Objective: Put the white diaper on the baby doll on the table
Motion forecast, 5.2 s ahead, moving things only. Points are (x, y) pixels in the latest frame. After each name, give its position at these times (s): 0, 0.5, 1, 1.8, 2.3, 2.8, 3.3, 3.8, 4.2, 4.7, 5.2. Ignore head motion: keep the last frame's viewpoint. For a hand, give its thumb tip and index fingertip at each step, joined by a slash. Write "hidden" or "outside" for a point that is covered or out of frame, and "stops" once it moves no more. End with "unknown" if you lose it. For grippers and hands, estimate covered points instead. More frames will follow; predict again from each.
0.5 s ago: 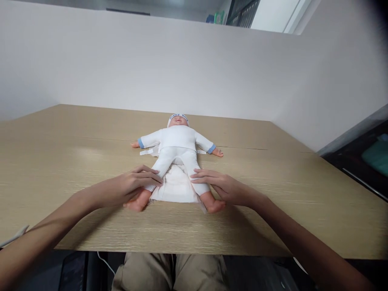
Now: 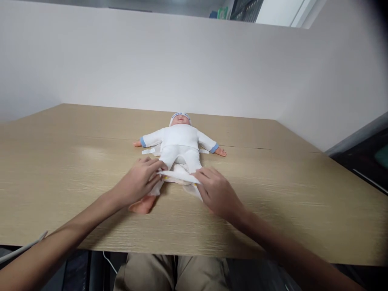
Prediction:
white diaper: (179, 174) (180, 146) (180, 148) (182, 156) (180, 162) (180, 163) (180, 163) (180, 163) (180, 162) (178, 155) (176, 162)
left hand: (163, 174)/(166, 174) (176, 127)/(169, 135) (175, 126)/(173, 139) (181, 130)/(186, 128) (201, 151)/(198, 146) (203, 158)/(198, 146) (200, 159)/(198, 144) (201, 159)/(198, 143) (198, 157)/(197, 143) (160, 140)/(160, 139) (152, 152)/(142, 156)
right hand: (198, 181)/(190, 180) (190, 131)/(190, 138) (192, 129)/(189, 138) (209, 158)/(210, 157) (205, 156)/(210, 161) (206, 152)/(212, 158) (212, 152)/(222, 152) (194, 144)/(200, 139) (195, 144)/(195, 142) (196, 158)/(189, 142) (159, 148)/(160, 151)

